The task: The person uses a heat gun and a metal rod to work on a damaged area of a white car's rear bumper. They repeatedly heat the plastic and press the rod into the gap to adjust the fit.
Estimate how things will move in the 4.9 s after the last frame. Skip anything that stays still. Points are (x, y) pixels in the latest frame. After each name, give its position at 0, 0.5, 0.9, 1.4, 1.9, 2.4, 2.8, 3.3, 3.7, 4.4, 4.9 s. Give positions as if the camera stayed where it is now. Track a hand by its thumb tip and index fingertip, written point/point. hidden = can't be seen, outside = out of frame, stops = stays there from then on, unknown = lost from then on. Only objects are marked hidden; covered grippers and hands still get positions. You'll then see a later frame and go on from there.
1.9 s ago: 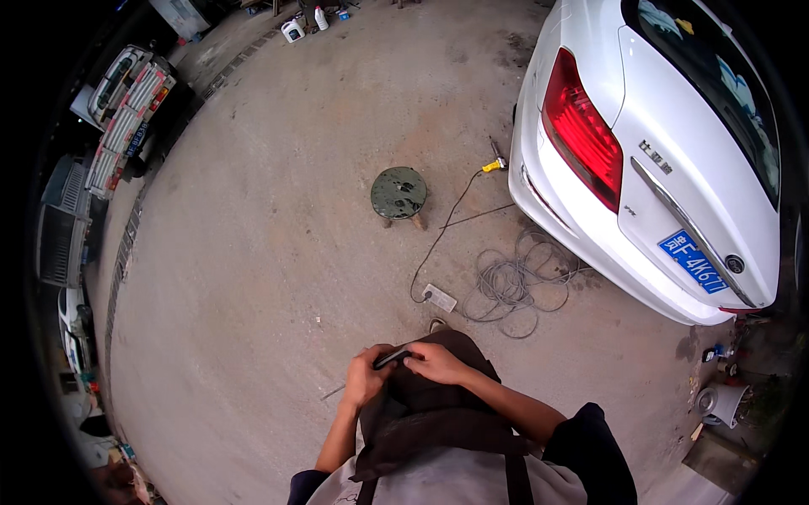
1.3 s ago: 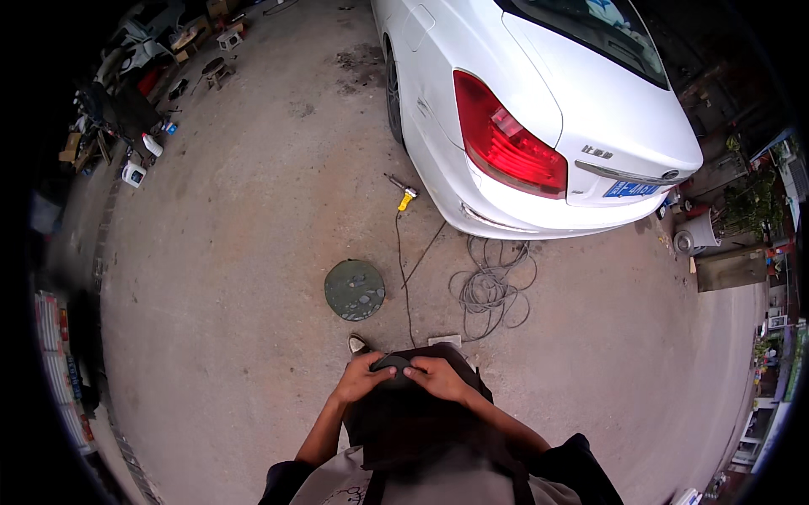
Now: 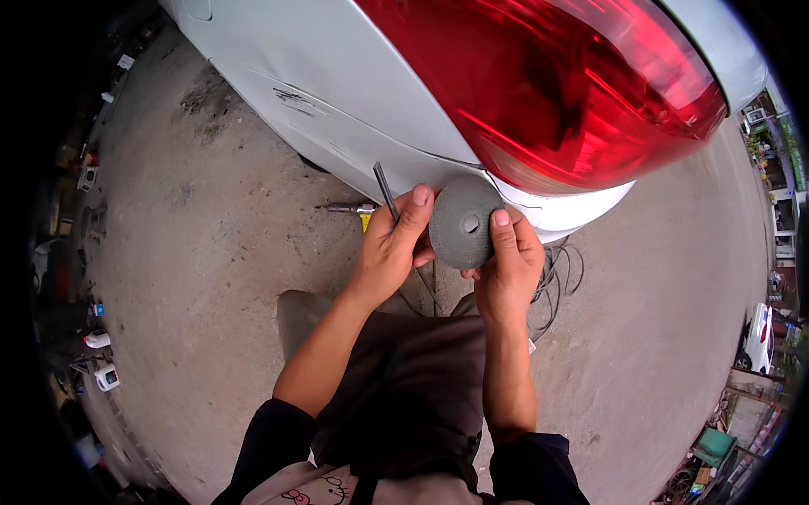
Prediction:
gray grinding disc: (468, 223) (510, 204) (508, 179) (512, 200) (533, 205) (537, 203) (535, 201) (506, 197) (487, 174) (577, 186) (578, 206)
thin black rod: (398, 221) (456, 140) (456, 134) (446, 197) (503, 195) (502, 185) (506, 177) (461, 186) (436, 181) (417, 253) (480, 219)
left hand: (431, 191)/(455, 210) (494, 135)/(484, 163) (497, 133)/(471, 165) (487, 164)/(485, 200) (529, 202)/(524, 217) (525, 197)/(525, 213) (526, 184)/(508, 208) (498, 170)/(488, 196) (479, 139)/(471, 171) (405, 231)/(454, 245) (538, 167)/(520, 198)
right hand: (508, 213)/(484, 211) (544, 206)/(521, 201) (541, 180)/(518, 181) (551, 186)/(526, 182) (566, 192)/(546, 189) (569, 189)/(545, 191) (544, 223)/(565, 199) (528, 204)/(534, 204) (522, 196)/(523, 200) (556, 266)/(568, 261) (572, 186)/(560, 171)

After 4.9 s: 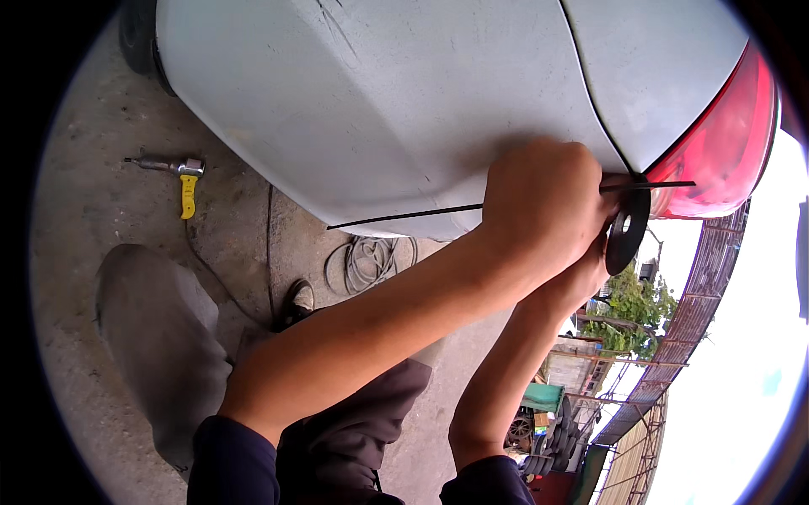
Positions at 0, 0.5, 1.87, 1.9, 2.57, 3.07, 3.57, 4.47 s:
gray grinding disc: (628, 225) (588, 166) (620, 210) stops
thin black rod: (480, 207) (555, 98) (349, 267) (292, 296) hidden hidden hidden (583, 396)
metal heat gun with yellow handle: (183, 168) (183, 168) (183, 168) (183, 168) (183, 168) (179, 156) (317, 301) (534, 305)
left hand: (616, 185)/(562, 200) (562, 118)/(543, 115) (587, 108)/(421, 100) (600, 86)/(385, 92) unknown
right hand: (624, 207)/(603, 187) (559, 175)/(533, 189) (197, 219)/(199, 220) (199, 216)/(201, 219) (202, 232)/(218, 230) (177, 205)/(194, 211) (252, 289)/(252, 301) (414, 319)/(405, 286)

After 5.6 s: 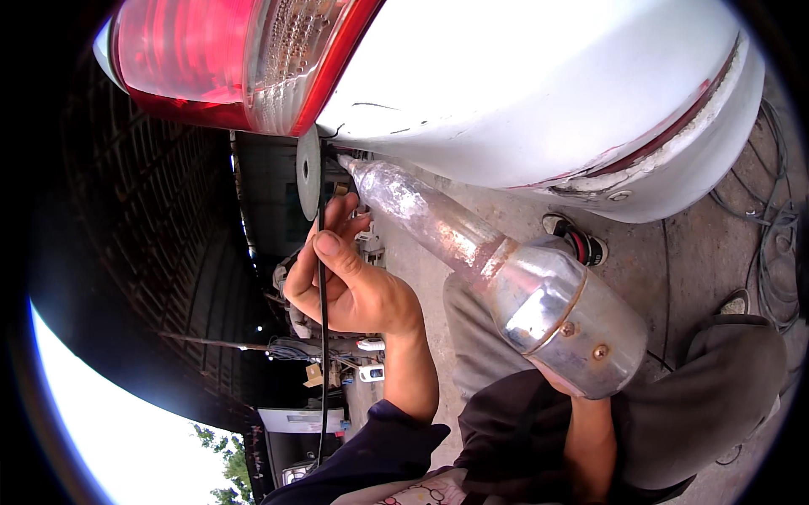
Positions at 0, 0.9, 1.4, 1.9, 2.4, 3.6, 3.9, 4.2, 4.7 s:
thin black rod: (324, 309) (315, 309) (317, 311) (335, 316) (332, 318) (297, 309) (293, 306) (294, 303) (288, 306)
metal heat gun with yellow handle: (518, 284) (514, 284) (512, 283) (517, 282) (517, 284) (487, 286) (483, 285) (478, 282) (470, 284)
left hand: (326, 238)/(315, 241) (326, 231)/(314, 236) (322, 233)/(311, 237) (332, 232)/(321, 249) (337, 219)/(327, 233) (307, 231)/(309, 225) (302, 234)/(304, 226) (304, 230)/(306, 224) (297, 231)/(302, 226)
right hand: (525, 322)/(540, 292) (532, 320)/(552, 286) (527, 324)/(549, 292) (530, 324)/(551, 289) (535, 323)/(553, 289) (508, 329)/(525, 278) (509, 331)/(529, 280) (509, 326)/(529, 277) (500, 329)/(526, 278)

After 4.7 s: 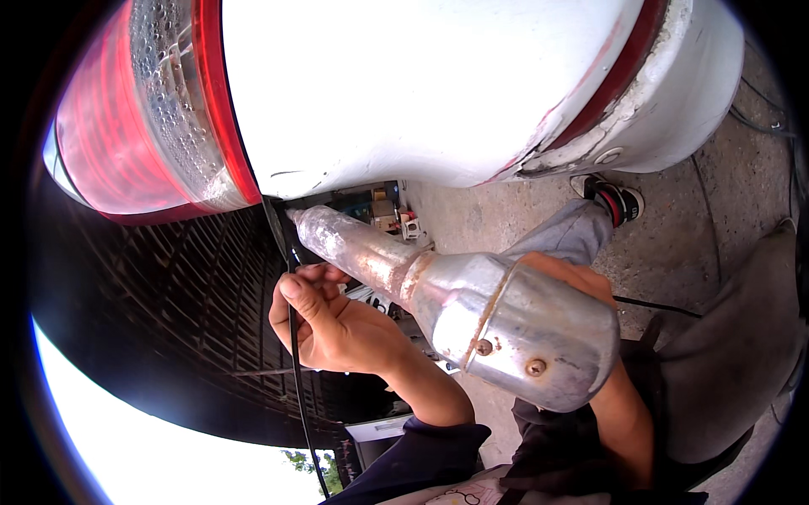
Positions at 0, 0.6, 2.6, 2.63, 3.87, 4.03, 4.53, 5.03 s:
thin black rod: (295, 353) (296, 360) (302, 347) (302, 346) (349, 375) (350, 369) (360, 369) (315, 356)
metal heat gun with yellow handle: (458, 300) (455, 308) (472, 299) (473, 299) (444, 315) (455, 308) (445, 314) (439, 327)
left hand: (284, 289)/(292, 279) (280, 292)/(293, 286) (292, 285)/(301, 276) (291, 285)/(301, 276) (337, 305)/(341, 309) (344, 301)/(348, 305) (352, 304)/(357, 305) (327, 296)/(332, 288)
right hand: (493, 345)/(508, 287) (496, 340)/(508, 289) (506, 326)/(520, 287) (505, 326)/(520, 288) (491, 332)/(503, 297) (499, 324)/(510, 291) (496, 333)/(508, 298) (481, 341)/(502, 312)

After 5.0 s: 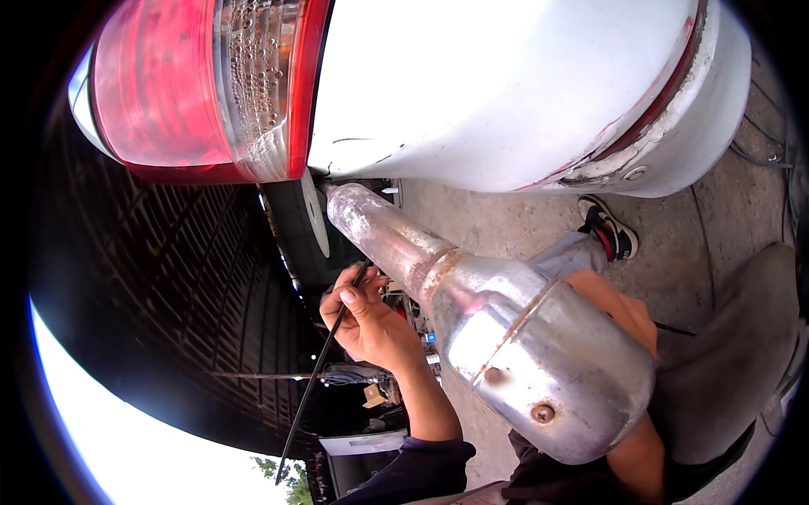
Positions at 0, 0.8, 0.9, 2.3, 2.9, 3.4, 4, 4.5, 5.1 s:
thin black rod: (321, 359) (353, 360) (355, 362) (486, 247) (491, 263) (490, 271) (483, 327) (498, 330) (493, 332)
metal heat gun with yellow handle: (487, 316) (506, 321) (497, 325) (589, 223) (604, 241) (583, 245) (605, 215) (637, 227) (621, 255)
left hand: (341, 296)/(345, 290) (350, 291)/(353, 291) (351, 292)/(354, 292) (483, 258)/(488, 254) (490, 259)/(494, 256) stops
right hand: (527, 329)/(549, 300) (542, 330)/(557, 307) (540, 343)/(556, 312) (566, 266)/(580, 262) (577, 284)/(593, 273) (557, 286)/(580, 275) (581, 276)/(604, 252) (607, 272)/(628, 267) (592, 283)/(613, 286)

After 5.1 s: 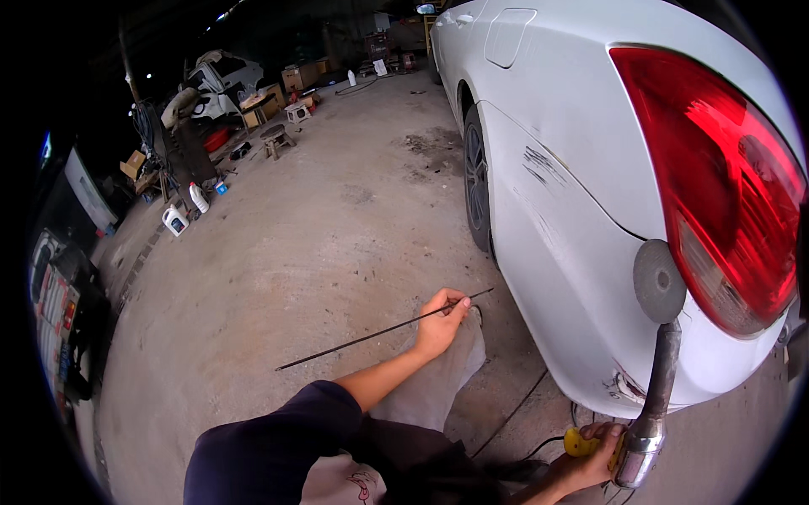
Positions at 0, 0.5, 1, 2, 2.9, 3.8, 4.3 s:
thin black rod: (386, 331) (384, 324) (390, 332) (362, 321) (561, 349) (597, 370) (597, 381)
metal heat gun with yellow handle: (646, 429) (642, 425) (655, 425) (647, 416) (556, 404) (575, 406) (566, 393)
left hand: (467, 301)/(465, 301) (461, 297)/(459, 297) (467, 299)/(465, 299) (437, 289)/(436, 289) (580, 334)/(574, 306) (627, 308)/(644, 290) (631, 303)/(646, 301)
right hand: (616, 425)/(614, 431) (613, 424)/(618, 425) (624, 428)/(623, 436) (615, 418)/(621, 419) (551, 419)/(562, 414) (572, 420)/(580, 416) (558, 412)/(567, 402)

